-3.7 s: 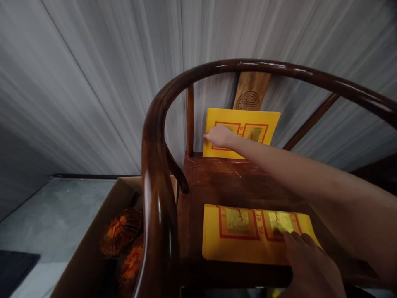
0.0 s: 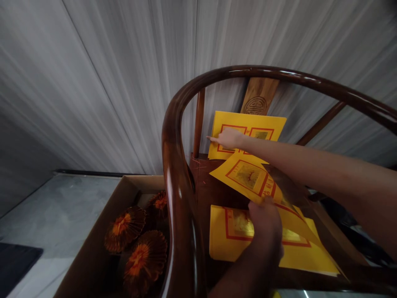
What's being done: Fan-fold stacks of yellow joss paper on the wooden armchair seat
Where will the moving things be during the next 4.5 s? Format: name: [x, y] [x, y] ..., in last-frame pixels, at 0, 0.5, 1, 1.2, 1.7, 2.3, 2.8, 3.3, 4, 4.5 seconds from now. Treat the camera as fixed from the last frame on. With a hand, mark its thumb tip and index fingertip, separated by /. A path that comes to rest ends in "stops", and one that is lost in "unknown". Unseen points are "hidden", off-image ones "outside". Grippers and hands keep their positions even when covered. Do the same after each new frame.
yellow joss paper sheet with gold foil: [264, 189] [268, 188] [270, 194] [290, 167] hidden outside outside [279, 271] [293, 254] [319, 250]
left hand: [271, 196]/[265, 193] [275, 199]/[271, 194] [274, 196]/[271, 192] [290, 203]/[298, 196] outside outside [323, 264]/[303, 260] [270, 234]/[259, 226] [301, 222]/[291, 214] [301, 245]/[290, 197]
right hand: [223, 142]/[210, 138] [223, 141]/[216, 143] [226, 121]/[230, 121] [258, 93]/[260, 94] unknown

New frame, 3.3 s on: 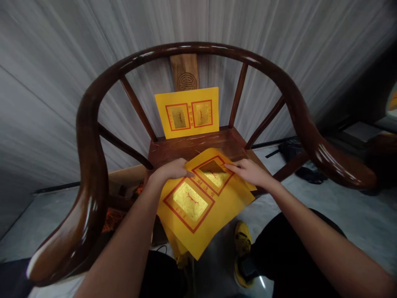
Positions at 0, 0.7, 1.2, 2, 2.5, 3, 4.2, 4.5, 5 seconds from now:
yellow joss paper sheet with gold foil: [203, 197] [207, 183] [209, 172] [206, 157] [207, 160] [205, 156] [201, 140] [201, 131] [207, 177]
left hand: [196, 176]/[194, 175] [201, 160]/[200, 158] [186, 170]/[183, 144] [179, 169]/[170, 157] [177, 168]/[170, 160] [178, 167]/[171, 159] [180, 144]/[172, 140] [178, 145]/[172, 140] [175, 173]/[182, 167]
right hand: [224, 165]/[233, 176] [235, 169]/[231, 168] [241, 160]/[239, 152] [245, 160]/[245, 160] [242, 157]/[244, 153] [238, 157]/[239, 155] [227, 136]/[230, 133] [231, 137]/[233, 136] [242, 160]/[234, 157]

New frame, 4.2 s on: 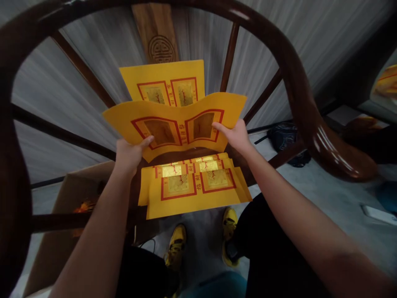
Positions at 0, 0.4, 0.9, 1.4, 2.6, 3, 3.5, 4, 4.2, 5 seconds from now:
yellow joss paper sheet with gold foil: [182, 128] [181, 116] [188, 173] [196, 208] [192, 189] stops
left hand: [154, 134]/[145, 129] [151, 136]/[144, 130] [149, 171]/[158, 163] unknown
right hand: [213, 122]/[217, 119] [218, 124]/[219, 122] [230, 151]/[220, 147] [245, 184]/[230, 183] [230, 175]/[241, 184] stops

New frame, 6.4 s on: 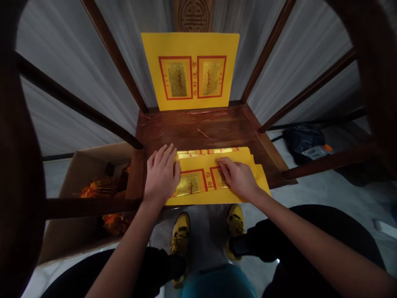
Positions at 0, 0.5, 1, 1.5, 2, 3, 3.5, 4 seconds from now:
yellow joss paper sheet with gold foil: [208, 180] [208, 179] [208, 179] [209, 179] [211, 179] [222, 160] [218, 196] [198, 164]
left hand: [184, 164]/[185, 150] [193, 181]/[197, 163] [232, 196]/[241, 179] [183, 185]/[184, 165] [213, 187]/[217, 172] [226, 152]/[225, 153] [213, 168]/[196, 176] [187, 131]/[183, 135]
right hand: [221, 165]/[218, 162] [229, 168]/[224, 163] [240, 165]/[234, 161] [245, 161]/[236, 157] [222, 181]/[214, 169] [245, 153]/[237, 149] [279, 164]/[278, 167] [256, 139]/[246, 166]

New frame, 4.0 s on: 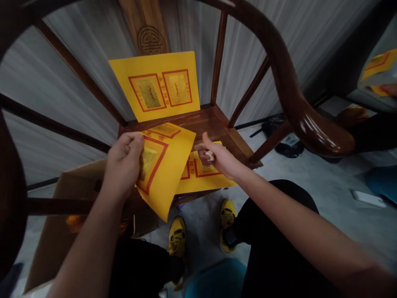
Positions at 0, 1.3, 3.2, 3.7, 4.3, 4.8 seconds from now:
yellow joss paper sheet with gold foil: [163, 161] [195, 144] [206, 159] [200, 162] [195, 164] [187, 165]
yellow joss paper sheet with gold foil: hidden hidden hidden [215, 182] [210, 168] [202, 168]
left hand: [146, 136]/[146, 140] [204, 157]/[177, 126] unknown
right hand: [201, 134]/[204, 157] [204, 143]/[209, 150] [206, 147]/[208, 145] [208, 143]/[212, 144] [201, 146]/[212, 135] [192, 158]/[212, 163]

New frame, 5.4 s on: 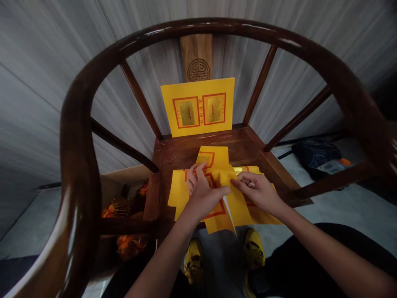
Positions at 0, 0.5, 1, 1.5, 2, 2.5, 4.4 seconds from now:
yellow joss paper sheet with gold foil: [213, 189] [192, 191] [189, 196] [205, 192] [216, 205] [208, 182] [227, 192]
yellow joss paper sheet with gold foil: [236, 195] [234, 185] [235, 172] [251, 172] [227, 178] [230, 170] [233, 175]
left hand: [229, 190]/[209, 166] [205, 182]/[187, 168] [186, 188]/[183, 176] [206, 183]/[200, 175] [198, 175]/[205, 174] [213, 187]/[198, 170] [223, 199]/[234, 200]
right hand: [231, 183]/[242, 191] [240, 171]/[246, 174] [239, 163]/[244, 165] [253, 153]/[252, 152] [232, 168]/[236, 169] [237, 162]/[243, 163] [255, 153]/[257, 173]

